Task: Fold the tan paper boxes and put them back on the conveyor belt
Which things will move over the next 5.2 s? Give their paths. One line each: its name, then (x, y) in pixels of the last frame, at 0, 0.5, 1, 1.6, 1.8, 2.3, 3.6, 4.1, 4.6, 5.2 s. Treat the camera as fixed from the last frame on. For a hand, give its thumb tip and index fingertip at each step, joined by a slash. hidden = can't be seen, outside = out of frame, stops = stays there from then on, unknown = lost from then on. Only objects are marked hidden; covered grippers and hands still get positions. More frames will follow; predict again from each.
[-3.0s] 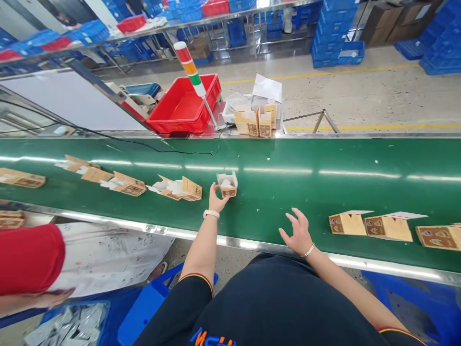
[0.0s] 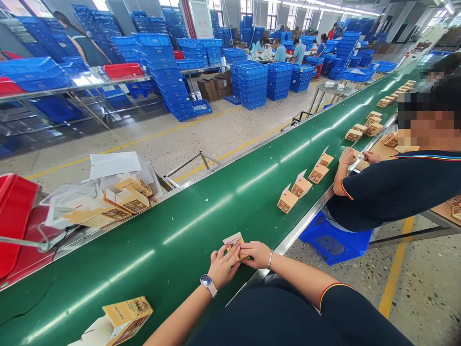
tan paper box: (235, 246) (249, 235) (259, 223) (264, 216) (262, 211) (258, 201) stops
tan paper box: (128, 317) (128, 317) (128, 317) (128, 317) (128, 317) (128, 317) (214, 237) (224, 224) (237, 215) (237, 215)
tan paper box: (143, 270) (143, 270) (143, 270) (143, 270) (143, 270) (143, 270) (143, 270) (143, 270) (152, 255) (192, 237)
left hand: (235, 261)/(240, 248) (248, 257)/(251, 251) (249, 241)/(245, 242) (251, 229)/(246, 228) (242, 245)/(241, 246) (192, 279)/(177, 285) (219, 242)/(215, 243) (199, 254)/(187, 246) (213, 260)/(208, 246) (225, 236)/(213, 234)
right hand: (241, 262)/(236, 256) (250, 255)/(249, 253) (253, 237)/(257, 242) (257, 234)/(264, 222) (255, 233)/(262, 223) (256, 224)/(258, 215) (221, 239)/(227, 228) (226, 240)/(226, 227) (218, 253)/(213, 237) (226, 235)/(232, 229)

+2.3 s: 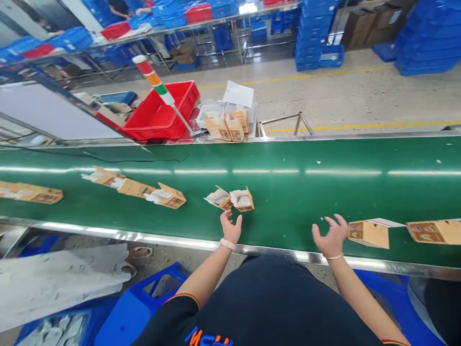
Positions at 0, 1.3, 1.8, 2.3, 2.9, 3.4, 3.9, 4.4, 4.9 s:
tan paper box: (243, 200) (272, 203) (289, 202) (306, 204) (306, 204) (327, 206) (381, 240) (367, 227) (367, 227)
tan paper box: (220, 199) (220, 199) (220, 199) (240, 189) (269, 197) (292, 207) (332, 241) (314, 227) (314, 227)
tan paper box: (167, 197) (167, 197) (167, 197) (167, 197) (167, 197) (167, 197) (167, 197) (167, 197) (234, 193)
left hand: (241, 216)/(232, 212) (271, 208)/(267, 206) (253, 205)/(250, 193) (259, 217)/(263, 205) (278, 208)/(270, 199) (287, 225)/(282, 204) (324, 264)/(318, 235) (250, 220)/(238, 212) (253, 214)/(254, 206)
right hand: (314, 225)/(322, 218) (274, 208)/(284, 204) (277, 212)/(284, 204) (266, 217)/(270, 202) (280, 208)/(287, 208) (313, 212)/(331, 207) (371, 242)/(395, 243) (271, 235)/(269, 225) (256, 212)/(255, 209)

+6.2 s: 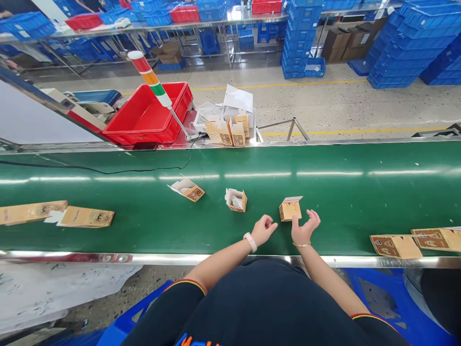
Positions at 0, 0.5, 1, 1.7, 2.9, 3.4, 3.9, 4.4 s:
tan paper box: (236, 200) (249, 198) (257, 203) (271, 202) (302, 203) (302, 203) (302, 203) (343, 218)
tan paper box: (189, 189) (189, 189) (189, 189) (189, 189) (242, 189) (244, 217) (260, 223) (294, 225)
left hand: (275, 224)/(269, 222) (247, 208)/(244, 193) (261, 215)/(255, 201) (272, 217)/(272, 213) (245, 198)/(233, 188) (251, 227)/(256, 225) (260, 220)/(254, 217) (276, 237)/(274, 217)
right hand: (292, 216)/(303, 212) (252, 211)/(254, 197) (266, 215)/(263, 207) (272, 211)/(274, 214) (255, 218)/(256, 208) (254, 232)/(255, 226) (264, 223)/(269, 222) (320, 226)/(335, 219)

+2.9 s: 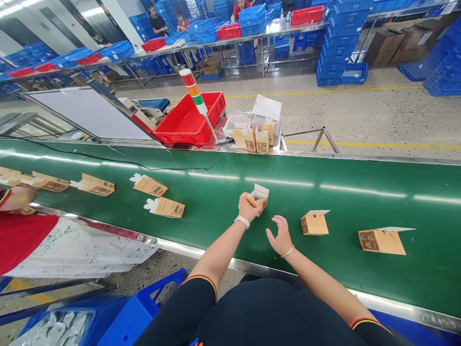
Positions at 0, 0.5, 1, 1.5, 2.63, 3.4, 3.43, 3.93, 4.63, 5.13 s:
tan paper box: (315, 223) (315, 223) (315, 223) (371, 252) (415, 277) stops
tan paper box: (258, 200) (254, 229) (272, 239) (316, 252) (440, 294) stops
tan paper box: (167, 208) (167, 208) (167, 208) (167, 208) (167, 208) (212, 225) (217, 228) (267, 262) (295, 262) (306, 259)
left hand: (261, 206)/(250, 195) (264, 238)/(268, 237) (273, 232)/(268, 227) (289, 254)/(289, 232) (278, 279)/(275, 267) (244, 229)/(235, 214) (248, 233)/(238, 217) (257, 244)/(260, 234) (268, 242)/(276, 238) (279, 242)/(275, 241)
right hand: (269, 229)/(271, 219) (266, 244)/(267, 237) (277, 236)/(283, 236) (342, 253)/(362, 249) (290, 281)/(286, 274) (250, 254)/(248, 239) (251, 253)/(250, 238) (261, 260)/(259, 247) (275, 261)/(272, 235) (284, 243)/(287, 248)

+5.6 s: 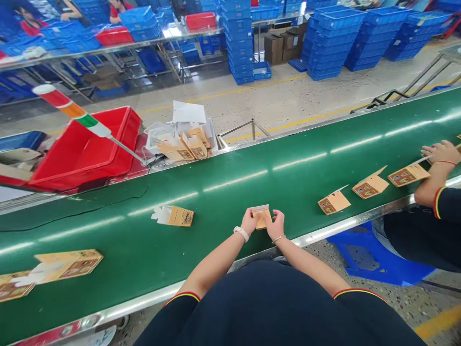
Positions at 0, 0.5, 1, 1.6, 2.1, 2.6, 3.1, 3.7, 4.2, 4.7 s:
tan paper box: (260, 217) (277, 215) (302, 202) stops
tan paper box: (175, 216) (175, 216) (173, 217) (180, 224) (211, 211) (229, 208) (248, 206) stops
tan paper box: (68, 264) (68, 264) (68, 264) (68, 264) (68, 264) (68, 264) (68, 264) (68, 264) (140, 248) (198, 234)
left hand: (261, 213)/(256, 211) (211, 226)/(197, 226) (224, 218)/(212, 207) (229, 228)/(222, 205) (243, 221)/(244, 214) (258, 218)/(257, 212) (260, 208)/(256, 205) (189, 234)/(163, 242) unknown
right hand: (263, 218)/(270, 213) (276, 221)/(286, 213) (235, 230)/(237, 216) (240, 242)/(235, 237) (245, 225)/(243, 220) (255, 213)/(257, 216) (262, 208)/(270, 204) (274, 230)/(280, 225) (224, 242)/(219, 227) (233, 228)/(237, 227)

